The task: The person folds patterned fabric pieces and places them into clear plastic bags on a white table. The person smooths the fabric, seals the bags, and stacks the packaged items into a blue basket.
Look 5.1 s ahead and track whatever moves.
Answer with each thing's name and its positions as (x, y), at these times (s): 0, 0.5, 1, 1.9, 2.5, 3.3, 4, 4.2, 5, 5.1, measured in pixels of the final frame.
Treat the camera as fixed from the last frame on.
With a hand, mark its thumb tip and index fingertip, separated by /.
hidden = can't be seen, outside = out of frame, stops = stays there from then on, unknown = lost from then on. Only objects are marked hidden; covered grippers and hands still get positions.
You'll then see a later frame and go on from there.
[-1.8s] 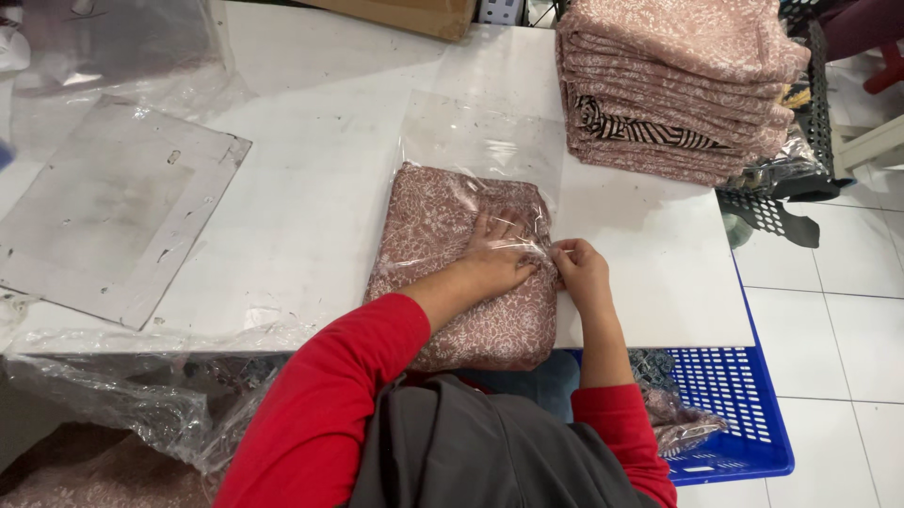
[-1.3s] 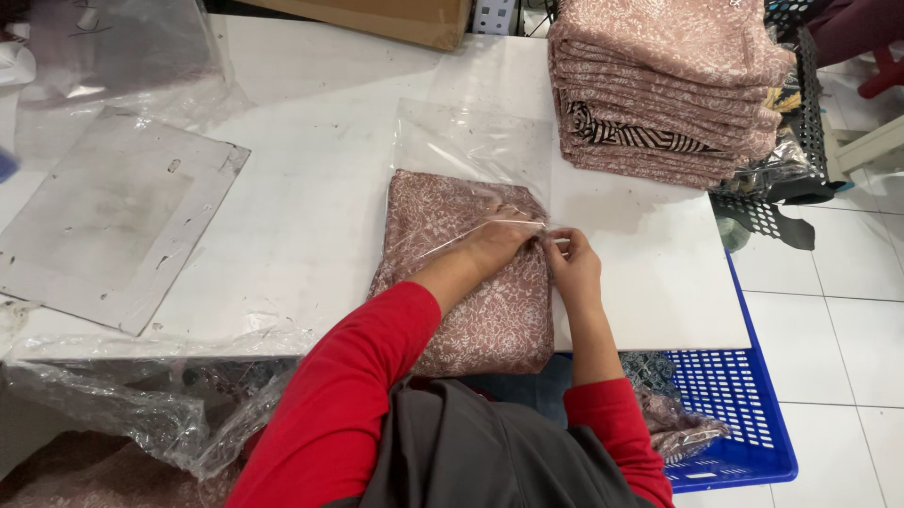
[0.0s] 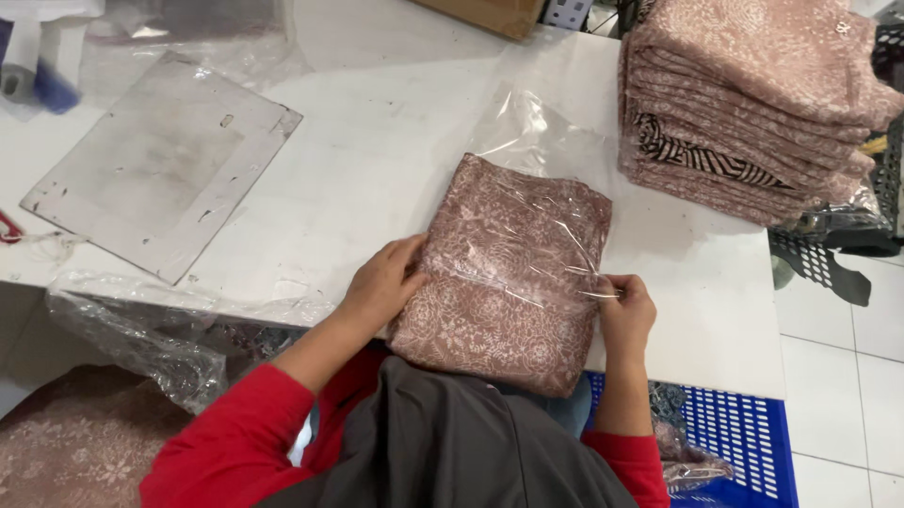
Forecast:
folded pink patterned fabric: (504, 275) (501, 272) (497, 286) (493, 275) (496, 260) (503, 266) (493, 263) (493, 251) (493, 227) (491, 217)
clear plastic bag: (523, 205) (519, 204) (510, 242) (504, 238) (520, 222) (529, 213) (512, 210) (509, 204) (511, 187) (514, 179)
left hand: (429, 269)/(425, 237) (415, 247)/(417, 240) (396, 294)/(395, 280) (442, 284)/(445, 255) (487, 275)/(487, 264) (481, 281)/(492, 265) (477, 256)/(494, 241) (468, 244)/(480, 230) (494, 238)/(492, 229) (494, 233)/(493, 230)
right hand: (602, 280)/(608, 281) (601, 290)/(599, 290) (586, 331)/(588, 324) (538, 355)/(553, 335) (451, 335)/(455, 311) (481, 220)/(483, 214) (493, 235)/(500, 209) (583, 286)/(593, 265) (434, 319)/(432, 296) (465, 286)/(472, 261)

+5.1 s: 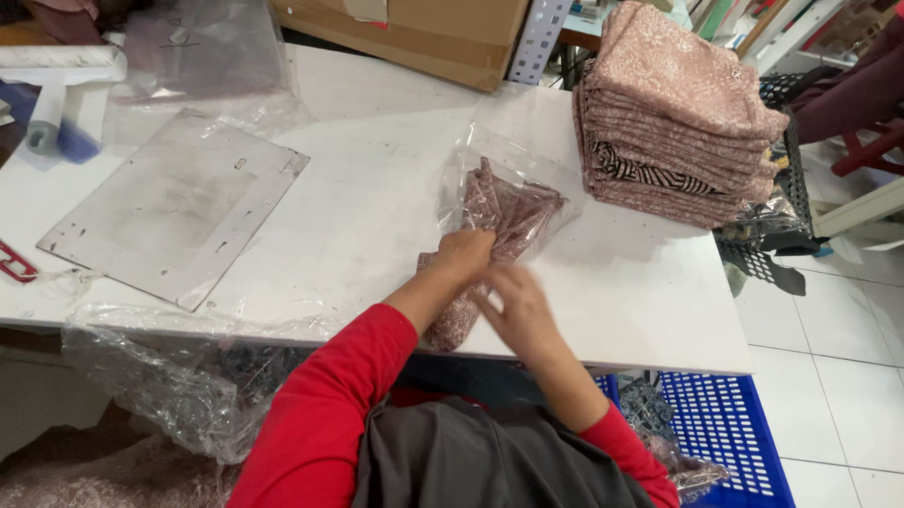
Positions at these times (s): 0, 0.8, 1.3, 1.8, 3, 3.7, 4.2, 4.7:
folded pink patterned fabric: (484, 240) (503, 211) (491, 166) (459, 214) (468, 226) (471, 229) (486, 231) (498, 241)
clear plastic bag: (501, 205) (510, 183) (497, 129) (480, 185) (487, 190) (490, 202) (494, 211) (505, 207)
left hand: (488, 253)/(487, 252) (515, 230)/(516, 225) (511, 177)/(508, 174) (509, 251)/(508, 251) (520, 244)/(535, 221) (533, 244)/(550, 225) (408, 218)/(404, 186) (431, 222)/(430, 214)
right hand: (473, 293)/(477, 271) (495, 225)/(492, 217) (511, 196)/(511, 189) (501, 227)/(499, 219) (478, 257)/(473, 245) (555, 191)/(560, 184) (524, 294)/(553, 258) (560, 275)/(570, 261)

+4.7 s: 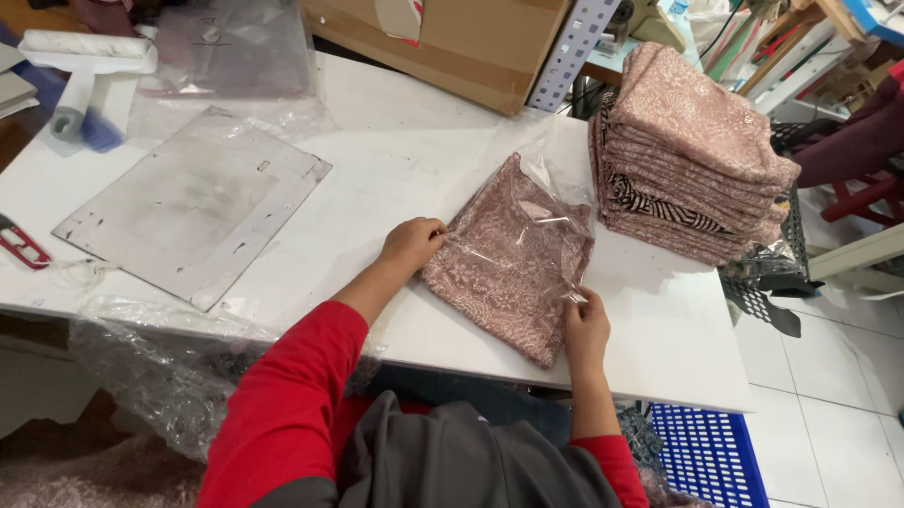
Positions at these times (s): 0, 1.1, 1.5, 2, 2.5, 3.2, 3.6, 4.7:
folded pink patterned fabric: (510, 261) (629, 496) outside (699, 500) (528, 281) (540, 284) (527, 298) (540, 292)
clear plastic bag: (520, 229) (635, 475) outside (700, 489) (527, 286) (542, 292) (535, 305) (543, 297)
left hand: (447, 237)/(445, 230) (560, 386)/(560, 391) (567, 470)/(553, 470) (547, 403)/(538, 412) (430, 342)/(430, 328) (492, 349)/(506, 331) (522, 299)/(531, 268) (476, 405)/(491, 358)
right hand: (568, 300)/(579, 287) (752, 505)/(742, 485) outside (833, 489)/(834, 491) (532, 341)/(559, 304) (523, 330)/(527, 320) (501, 337)/(506, 330) (525, 322)/(548, 287)

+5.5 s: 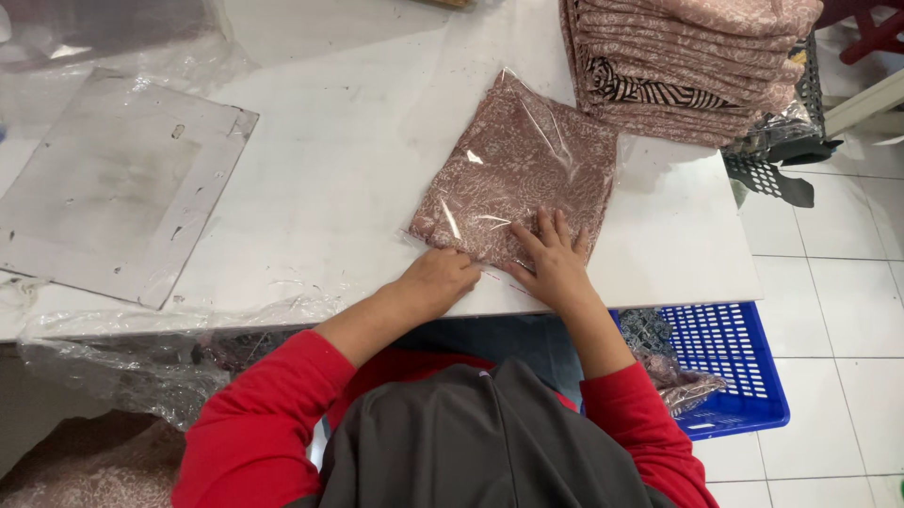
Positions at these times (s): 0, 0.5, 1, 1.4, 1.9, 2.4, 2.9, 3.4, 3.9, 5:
folded pink patterned fabric: (520, 178) (523, 180) (514, 188) (493, 199) (491, 196) (516, 183) (521, 181) (518, 176) (562, 190) (426, 163)
clear plastic bag: (517, 181) (521, 185) (514, 191) (493, 199) (491, 196) (515, 186) (521, 183) (518, 178) (562, 190) (426, 163)
left hand: (473, 287)/(475, 276) (467, 311)/(475, 288) (459, 294)/(458, 282) (438, 288)/(441, 279) (424, 287)/(435, 279) (445, 279)/(453, 270) (443, 330)/(454, 330) (405, 271)/(411, 255) (447, 143)/(443, 140) (301, 86)/(301, 75)
right hand: (502, 266)/(512, 225) (471, 246)/(472, 212) (458, 263)/(461, 219) (432, 266)/(438, 223) (430, 265)/(436, 221) (457, 252)/(461, 211) (459, 252)/(463, 211) (546, 327)/(545, 298) (704, 177)/(703, 174) (843, 131)/(814, 102)

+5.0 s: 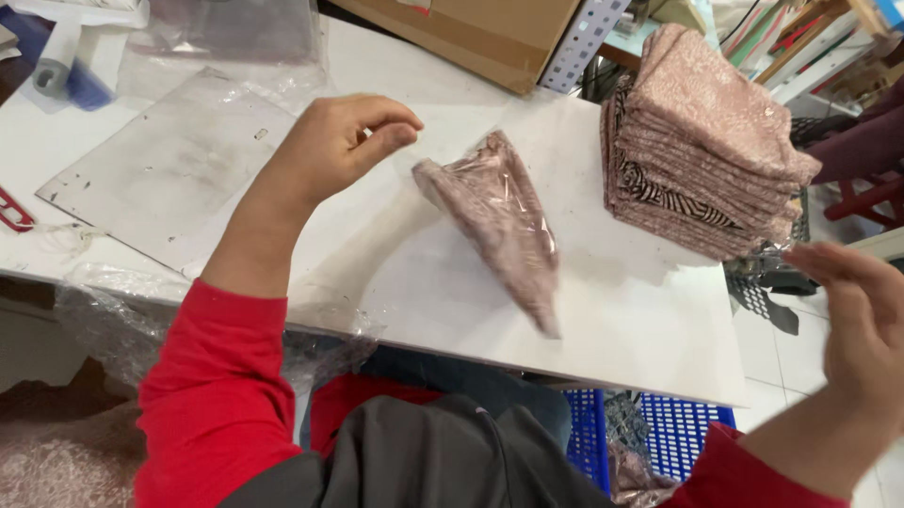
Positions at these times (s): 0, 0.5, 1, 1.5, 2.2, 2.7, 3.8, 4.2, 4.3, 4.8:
folded pink patterned fabric: (497, 223) (453, 240) (534, 214) (531, 218) (519, 237) (514, 242) (507, 247) stops
clear plastic bag: (497, 223) (451, 243) (534, 217) (531, 222) (519, 240) (513, 249) (506, 253) stops
left hand: (420, 141)/(417, 132) (439, 163)/(436, 160) (442, 275)/(444, 249) (480, 312)/(483, 299) (463, 345)/(476, 331) (427, 339)/(434, 338) (403, 342)/(414, 337) (437, 353)/(445, 340) (464, 360)/(474, 334) (457, 376)/(475, 369)
right hand: (833, 277)/(811, 250) (537, 222)/(541, 228) (508, 291)/(518, 250) (513, 293)/(511, 271) (505, 314)/(506, 301) (550, 370)/(552, 351) (510, 315)/(513, 273) (529, 349)/(520, 317) (530, 344)/(518, 317) (516, 333)/(518, 296)

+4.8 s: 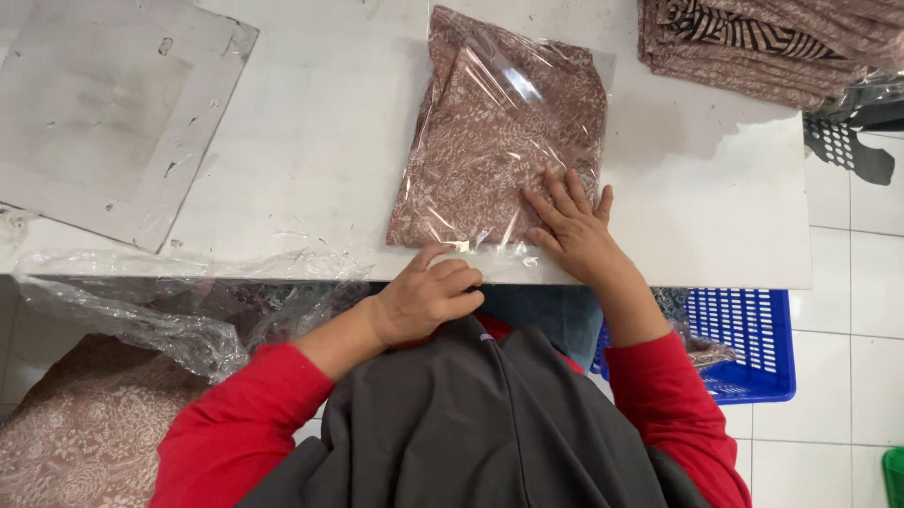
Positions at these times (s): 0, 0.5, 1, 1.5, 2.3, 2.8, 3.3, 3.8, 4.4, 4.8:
folded pink patterned fabric: (504, 135) (516, 152) (510, 161) (513, 167) (470, 188) (454, 202) (471, 217) (737, 370) (677, 308) (677, 308)
clear plastic bag: (504, 144) (516, 159) (510, 165) (513, 167) (470, 188) (454, 202) (472, 214) (737, 370) (677, 308) (677, 308)
left hand: (461, 302)/(480, 292) (391, 285)/(410, 266) (391, 276)/(408, 268) (397, 241)/(387, 226) (368, 189)/(353, 160) (377, 216)/(359, 181) (433, 247)/(415, 196) (504, 262)/(516, 248) (510, 240)/(514, 231) (520, 246)/(525, 234)
right hand: (530, 235)/(529, 190) (573, 299)/(561, 290) (583, 294)/(581, 290) (586, 267)/(603, 250) (721, 143)/(742, 123) (575, 163)/(580, 156) (538, 282)/(509, 292) (857, 447)/(853, 414) (796, 386)/(812, 398) (667, 412)/(676, 413)

